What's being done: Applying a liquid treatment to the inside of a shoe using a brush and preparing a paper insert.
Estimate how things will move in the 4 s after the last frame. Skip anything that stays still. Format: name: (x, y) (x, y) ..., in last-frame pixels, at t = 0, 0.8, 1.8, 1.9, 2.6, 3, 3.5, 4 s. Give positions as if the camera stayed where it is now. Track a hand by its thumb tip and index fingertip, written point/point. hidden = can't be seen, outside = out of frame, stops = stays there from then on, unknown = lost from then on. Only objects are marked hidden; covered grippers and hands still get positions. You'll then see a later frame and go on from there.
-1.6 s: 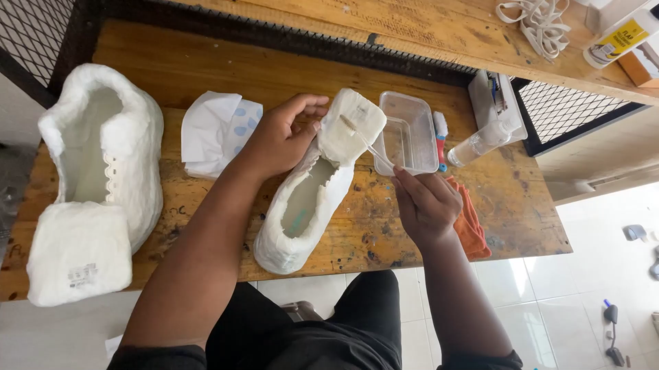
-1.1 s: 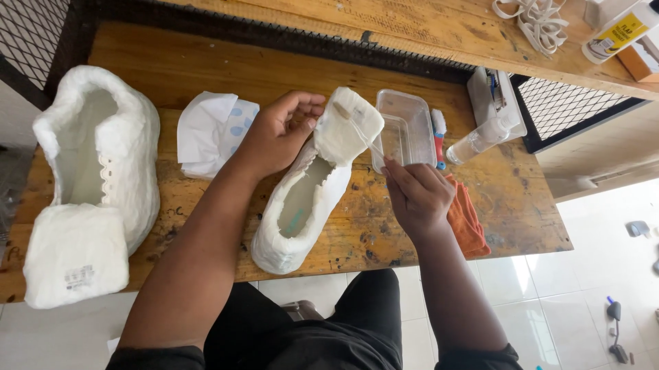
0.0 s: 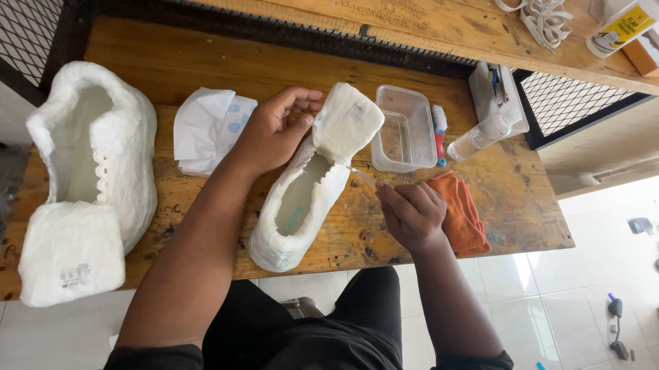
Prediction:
clear-handled toothbrush: (369, 180) (379, 182) (433, 144) (424, 149) (415, 155) (412, 148) stops
left hand: (308, 118)/(321, 94) (309, 118)/(322, 95) (307, 120)/(320, 98) (304, 115)/(315, 94) (296, 104)/(311, 85) (257, 122)/(266, 96) (220, 163)/(198, 128) (201, 141)/(187, 116)
right hand: (386, 188)/(378, 185) (407, 196)/(405, 193) (459, 170)/(459, 161) (450, 167)/(449, 160) (438, 166)/(436, 158) (453, 184)/(474, 173) (417, 221)/(422, 212) (406, 218)/(410, 211)

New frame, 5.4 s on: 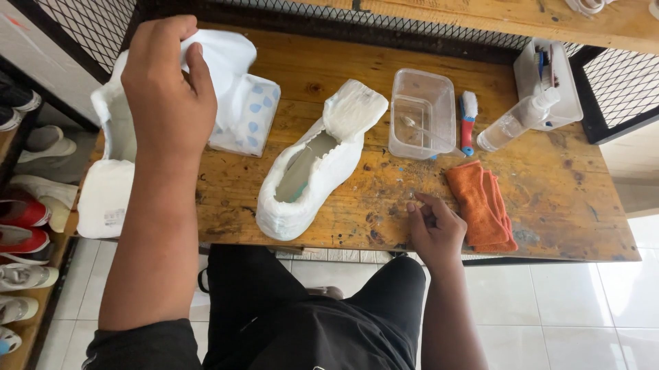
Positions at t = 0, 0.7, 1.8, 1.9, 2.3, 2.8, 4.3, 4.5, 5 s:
white tissue sheet: (221, 72) (290, 185) (408, 287) (406, 290) (393, 299) (388, 299) (377, 279) (377, 278) (375, 289)
left hand: (186, 44)/(193, 26) (276, 191)/(268, 140) (377, 283)/(387, 271) (382, 285)/(387, 274) (367, 289)/(368, 296) (354, 310)/(369, 305) (343, 281)/(363, 285) stops
right hand: (413, 205)/(416, 197) (426, 216)/(431, 205) (442, 316)/(439, 330) (441, 321)/(439, 333) (442, 310)/(428, 301) (431, 299)/(430, 290) (430, 312)/(421, 288) (421, 308)/(413, 286) (415, 302)/(414, 281)

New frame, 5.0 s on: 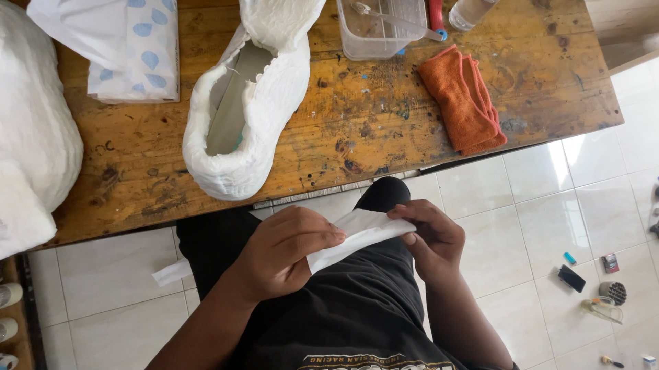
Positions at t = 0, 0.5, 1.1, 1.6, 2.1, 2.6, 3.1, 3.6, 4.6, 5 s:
white tissue sheet: (358, 233) (365, 246) (353, 250) (358, 239) (344, 210) (336, 210) (335, 196) (349, 143) (333, 123) (333, 127)
left hand: (316, 239)/(343, 241) (321, 240)/(354, 251) (315, 241)/(349, 228) (331, 235)/(338, 228) (304, 224)/(309, 217) (284, 222)/(292, 217) (281, 217)/(283, 211) (279, 222)/(280, 213) (167, 188)/(179, 183) (173, 182)/(187, 179)
right hand: (405, 232)/(399, 209) (384, 250)/(380, 224) (376, 249)/(378, 243) (384, 242)/(385, 237) (380, 197)/(381, 191) (369, 210)/(370, 185) (366, 184)/(368, 175) (381, 123)/(382, 122) (371, 82)/(369, 84) (373, 88)/(370, 90)

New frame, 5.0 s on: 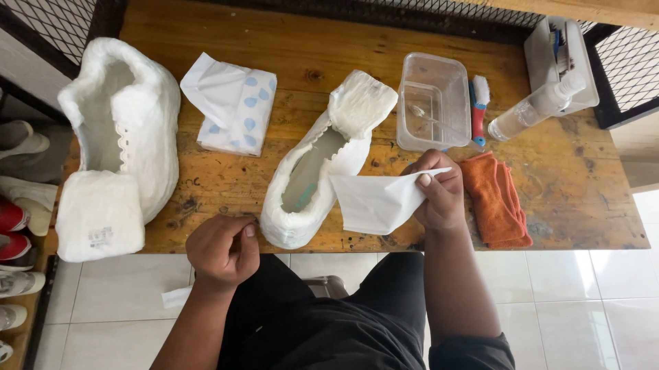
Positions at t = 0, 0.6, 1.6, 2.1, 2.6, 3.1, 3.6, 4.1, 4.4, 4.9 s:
white tissue sheet: (379, 200) (375, 201) (371, 193) (366, 185) (362, 181) (364, 179) (365, 174) (363, 173) (362, 172) (357, 173)
left hand: (247, 223)/(256, 221) (249, 221)/(255, 218) (251, 221)/(257, 218) (249, 224)/(255, 219) (326, 256)/(324, 211) (341, 252)/(333, 208) (336, 250)/(319, 223) (298, 221)/(308, 238) (304, 226)/(311, 240) (354, 276)/(349, 252)
right hand: (420, 177)/(417, 177) (412, 175)/(409, 177) (406, 167)/(405, 171) (390, 156)/(390, 162) (388, 153)/(391, 159) (386, 155)/(390, 159) (387, 155)/(393, 163) (388, 155)/(392, 159) (387, 156)/(391, 158) (390, 156)/(407, 131)

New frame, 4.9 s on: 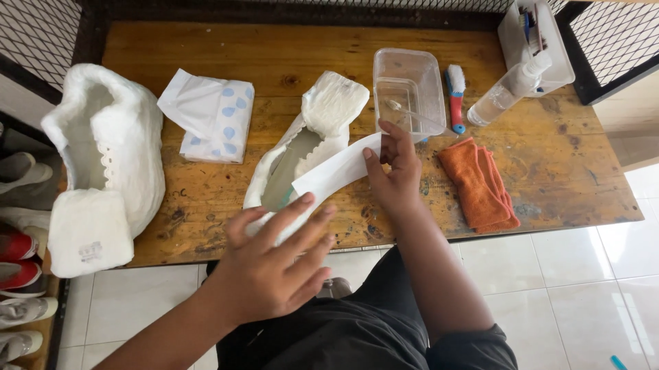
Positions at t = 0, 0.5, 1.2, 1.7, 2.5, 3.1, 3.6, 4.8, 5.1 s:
white tissue sheet: (338, 170) (335, 171) (334, 168) (333, 164) (329, 164) (330, 165) (335, 165) (327, 164) (323, 166)
left hand: (331, 267)/(326, 244) (289, 105)/(282, 84) (313, 99)/(315, 75) (316, 91)/(312, 64) (308, 93)/(307, 69) stops
right hand: (368, 150)/(381, 125) (370, 150)/(375, 147) (371, 148)/(363, 139) (372, 148)/(358, 139) (360, 148)/(349, 133) (362, 153)/(364, 120) (363, 166)/(374, 124) (349, 160)/(356, 134) (337, 166)/(344, 135)

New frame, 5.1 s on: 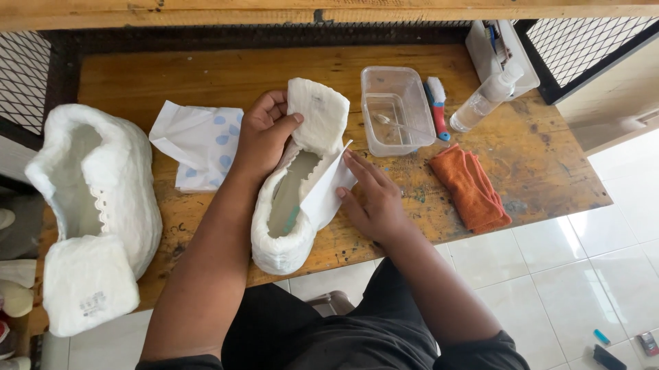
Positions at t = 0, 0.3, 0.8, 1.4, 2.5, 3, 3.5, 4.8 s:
white tissue sheet: (327, 188) (327, 188) (326, 188) (324, 190) (328, 183) (323, 183) (321, 183) (316, 182)
right hand: (342, 187)/(346, 157) (340, 187)/(342, 155) (339, 185)/(341, 152) (335, 182)/(337, 147) (338, 194)/(346, 148) (314, 217)/(345, 171) (328, 206)/(336, 167) (315, 215)/(328, 155)

